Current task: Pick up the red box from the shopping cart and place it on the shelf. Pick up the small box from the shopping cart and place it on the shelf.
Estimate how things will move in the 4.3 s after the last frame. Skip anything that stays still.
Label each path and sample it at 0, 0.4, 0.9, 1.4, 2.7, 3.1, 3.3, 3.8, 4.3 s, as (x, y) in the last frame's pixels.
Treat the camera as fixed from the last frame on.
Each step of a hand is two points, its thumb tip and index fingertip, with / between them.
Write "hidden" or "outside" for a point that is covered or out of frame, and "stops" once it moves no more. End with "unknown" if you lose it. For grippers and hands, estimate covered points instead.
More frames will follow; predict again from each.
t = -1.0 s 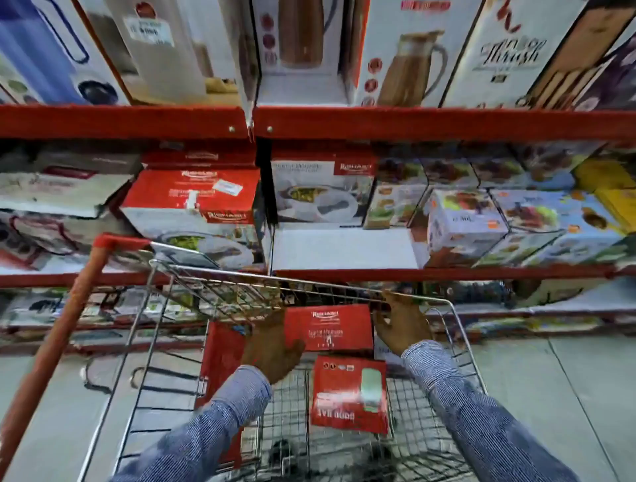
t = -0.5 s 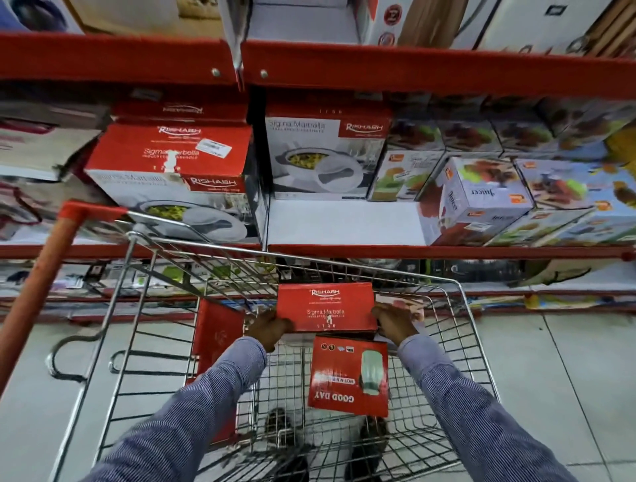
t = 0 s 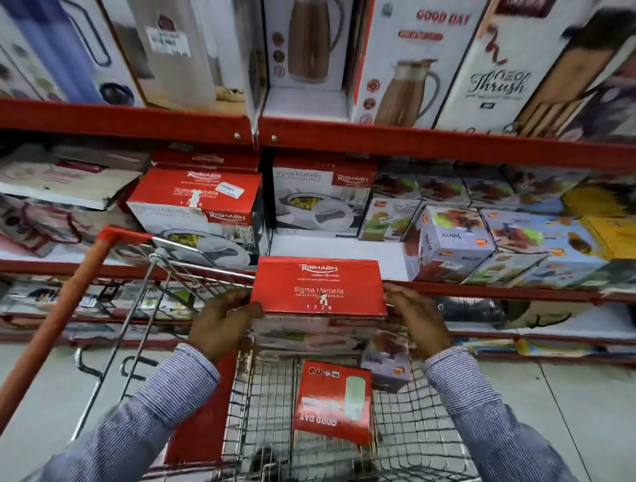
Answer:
red and white Rishabh casserole box: (318, 303) (326, 256) (325, 226) (321, 220) stops
small lavender juicer box: (388, 358) (388, 358) (388, 358) (388, 358) (394, 352) (416, 332) (428, 316) (419, 259) (403, 244)
left hand: (261, 310)/(263, 298) (269, 243)/(266, 237) (283, 235)/(278, 217) (301, 222)/(265, 206) (392, 346)/(385, 355) (412, 318)/(401, 335) (416, 304)/(403, 308) (411, 282)/(399, 246) (395, 272)/(384, 225)
right hand: (386, 291)/(376, 282) (405, 249)/(399, 228) (385, 234)/(382, 212) (377, 218)/(372, 199) unknown

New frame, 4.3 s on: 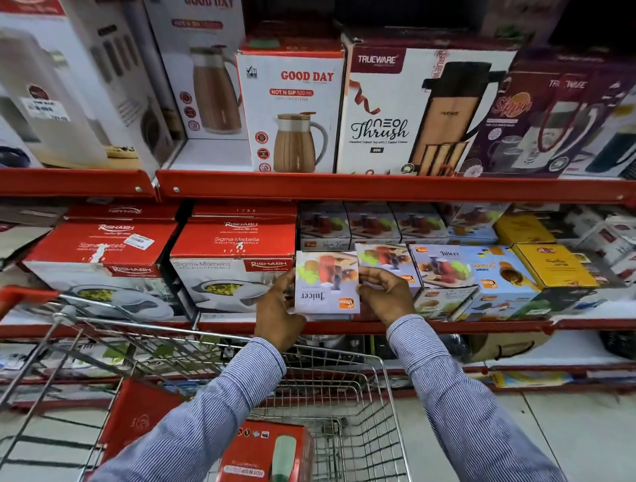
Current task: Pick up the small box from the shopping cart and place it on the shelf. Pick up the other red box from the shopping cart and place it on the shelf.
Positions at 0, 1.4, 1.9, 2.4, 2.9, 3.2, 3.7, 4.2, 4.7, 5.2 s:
red-topped Good Day flask box: (266, 453) (259, 468) (250, 432) (178, 302) (39, 64) (65, 9) (150, 55) (170, 73) (176, 80) (179, 84)
left hand: (308, 319)/(297, 270) (263, 443)/(245, 462) (232, 410)/(233, 414) (98, 273)/(110, 229) outside outside (54, 10)/outside (116, 32)/outside (129, 69)/(84, 31) (119, 87)/(93, 54)
right hand: (356, 289)/(356, 273) (306, 445)/(309, 457) (306, 414)/(296, 435) (271, 254)/(264, 230) (119, 1)/outside outside (159, 28)/outside outside/(210, 0) (204, 9)/(213, 44) (205, 31)/(224, 31)

